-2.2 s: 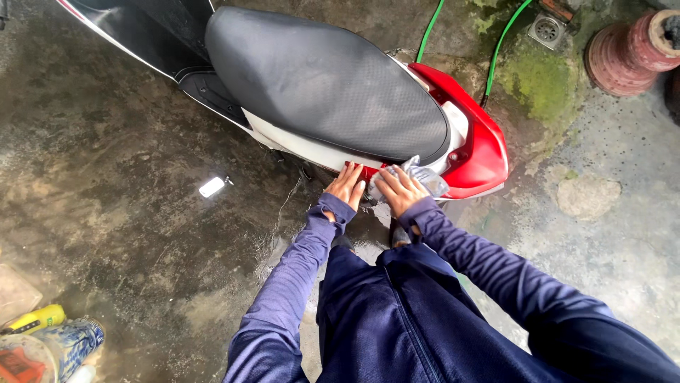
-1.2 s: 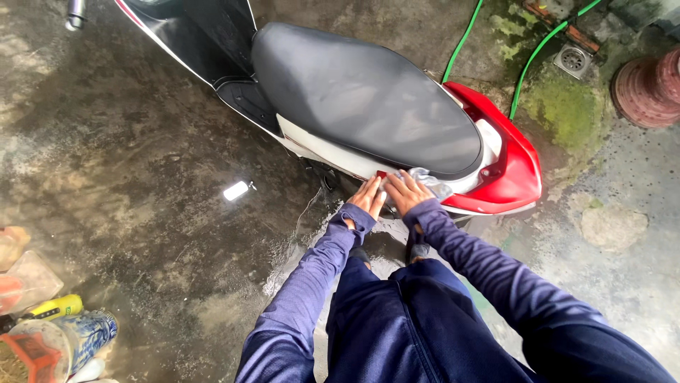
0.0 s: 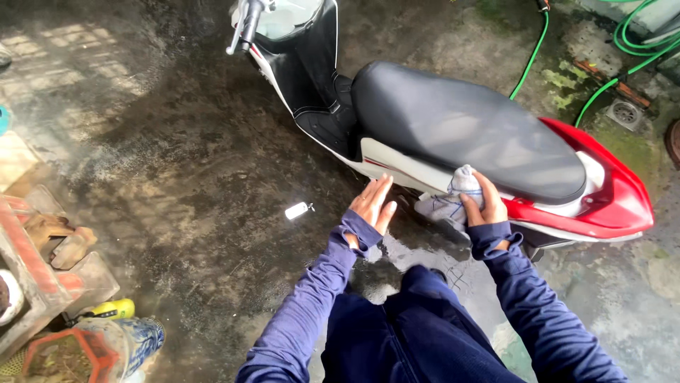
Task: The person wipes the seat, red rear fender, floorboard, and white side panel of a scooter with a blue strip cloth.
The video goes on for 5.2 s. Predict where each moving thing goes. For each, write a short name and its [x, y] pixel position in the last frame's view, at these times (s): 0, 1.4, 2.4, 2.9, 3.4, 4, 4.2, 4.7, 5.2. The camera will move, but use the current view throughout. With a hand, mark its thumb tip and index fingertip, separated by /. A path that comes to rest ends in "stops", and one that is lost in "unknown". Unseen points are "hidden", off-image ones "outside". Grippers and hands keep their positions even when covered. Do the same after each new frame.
white cloth with blue stripes: [453, 198] [321, 99] [334, 122] [334, 133] [346, 134] [341, 140] [349, 139] [343, 139] [342, 138]
left hand: [393, 204]/[392, 177] [293, 83]/[310, 70] [323, 115]/[331, 102] [328, 128]/[334, 115] [326, 130]/[333, 117] [325, 135]/[333, 123] [326, 134]/[333, 124] [322, 134]/[329, 123] [319, 133]/[325, 124]
right hand: [461, 195]/[474, 170] [324, 99]/[345, 90] [335, 123]/[343, 114] [333, 134]/[340, 125] [328, 134]/[329, 124] [325, 144]/[335, 132] [334, 138]/[340, 129] stops

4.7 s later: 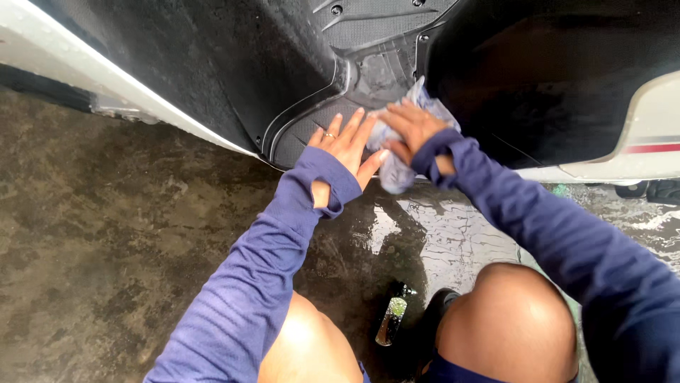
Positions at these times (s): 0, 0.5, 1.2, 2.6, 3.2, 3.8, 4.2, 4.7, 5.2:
white cloth with blue stripes: [409, 134] [403, 132] [387, 109] [350, 132] [342, 120] [321, 122] [312, 139] [363, 125] [391, 120]
left hand: [382, 156]/[372, 117] [362, 159]/[351, 128] [355, 164]/[342, 144] [351, 161]/[364, 135] [344, 144]/[355, 114] [330, 135]/[332, 107] [319, 162]/[322, 135] [368, 140]/[374, 111] [407, 132]/[406, 111]
right hand: [388, 145]/[380, 115] [386, 140]/[379, 111] [366, 121]/[357, 91] [412, 128]/[412, 102] [404, 134]/[404, 113] [404, 145]/[402, 123] [410, 148]/[408, 125] [427, 132]/[426, 110] [428, 136]/[428, 111]

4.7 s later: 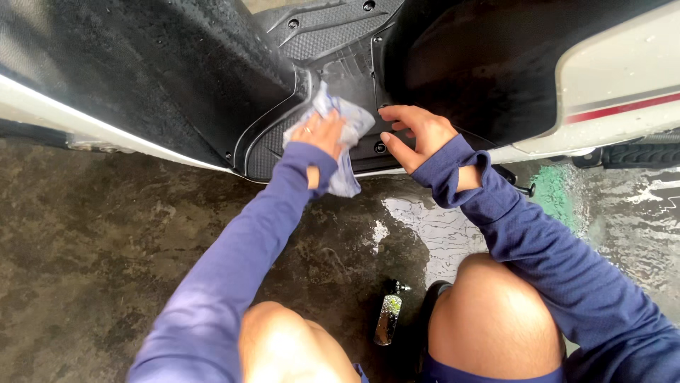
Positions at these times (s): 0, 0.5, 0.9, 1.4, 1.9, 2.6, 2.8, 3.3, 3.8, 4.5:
white cloth with blue stripes: [335, 133] [361, 125] [382, 131] [374, 130] [382, 133] [372, 133] [356, 131] [375, 137] [375, 144] [336, 141]
left hand: [341, 147]/[343, 118] [377, 134]/[374, 114] [407, 161]/[404, 135] [394, 164]/[402, 130] [403, 167]/[413, 138] [387, 164]/[398, 133] [364, 150]/[368, 122] [388, 160]/[394, 131] [381, 169]/[392, 139] [346, 163]/[347, 137]
right hand: [385, 132]/[381, 111] [386, 135]/[383, 112] [397, 126]/[392, 105] [400, 123]/[395, 106] [408, 111]/[400, 94] [402, 113]/[394, 92] [408, 112]/[401, 92] [407, 113]/[398, 94] [409, 115]/[402, 95] [416, 103]/[408, 95]

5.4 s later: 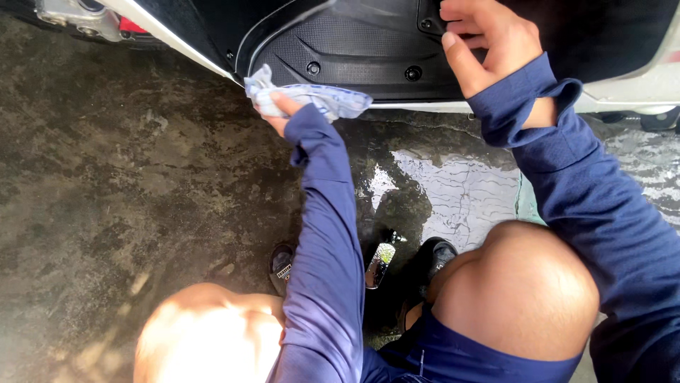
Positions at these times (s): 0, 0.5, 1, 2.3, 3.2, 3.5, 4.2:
white cloth with blue stripes: [305, 98] [348, 101] [339, 101] [432, 105] [418, 104] [362, 101] [348, 98]
left hand: [277, 98]/[257, 89] [342, 95]/[295, 108] [335, 93]/[290, 106] [442, 96]/[397, 108] [427, 95]/[378, 107] [346, 93]/[309, 111] [333, 92]/[295, 104]
right hand: [452, 37]/[442, 11] [446, 40]/[440, 18] [450, 41]/[445, 18] [471, 32]/[466, 6] [469, 37]/[464, 12] [465, 42]/[460, 13] [468, 44]/[464, 16]

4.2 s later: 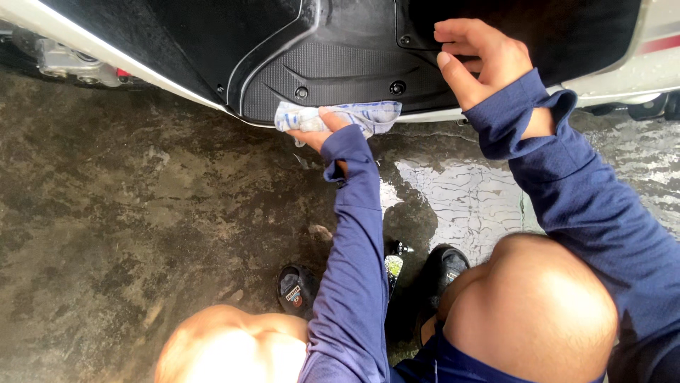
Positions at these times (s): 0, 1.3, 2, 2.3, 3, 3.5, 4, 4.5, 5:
white cloth with blue stripes: [337, 117] [381, 119] [420, 123] [414, 52] [384, 68] [385, 85] [417, 89] [491, 99] [531, 90]
left hand: [322, 113]/[286, 128] [372, 114]/[331, 129] [430, 120]/[388, 118] [442, 83]/[416, 40] [345, 132]/[340, 65] [321, 132]/[327, 81] [321, 132]/[327, 82] [318, 131]/[323, 81] [368, 138]/[378, 79]
right hand: [443, 56]/[436, 31] [439, 56]/[431, 31] [461, 46]/[456, 18] [500, 19]/outside [368, 121]/[364, 73] [388, 116]/[373, 97] [429, 112]/[414, 100] [499, 132]/[484, 115] [543, 126]/[526, 94]

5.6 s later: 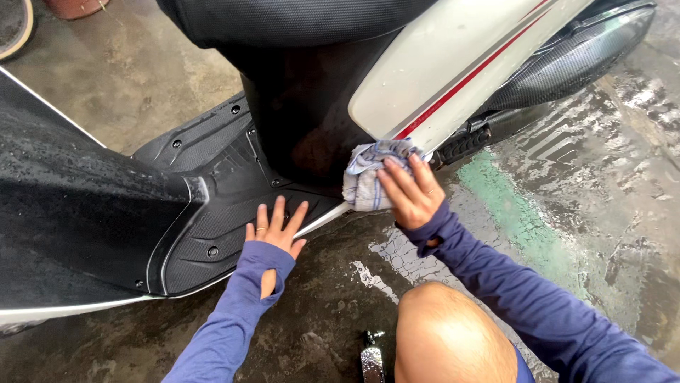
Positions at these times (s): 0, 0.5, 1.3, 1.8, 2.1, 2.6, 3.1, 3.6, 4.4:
white cloth with blue stripes: [379, 173] [404, 161] [427, 136] [395, 168] [420, 134] [438, 98] [425, 80] [417, 86] [495, 45]
left hand: [300, 245]/[304, 205] [353, 191]/[365, 154] [355, 163]/[361, 111] [345, 159]/[354, 105] [337, 157]/[352, 104] [331, 150]/[352, 103] [323, 153]/[351, 103] [332, 152]/[348, 102] [346, 152]/[366, 105]
right hand: [395, 191]/[379, 172] [409, 191]/[410, 156] [411, 185]/[434, 136] [393, 206]/[399, 168] [427, 168]/[428, 134] [433, 148]/[452, 94] [428, 123]/[435, 68] [415, 143]/[432, 88] [471, 97]/[515, 33]

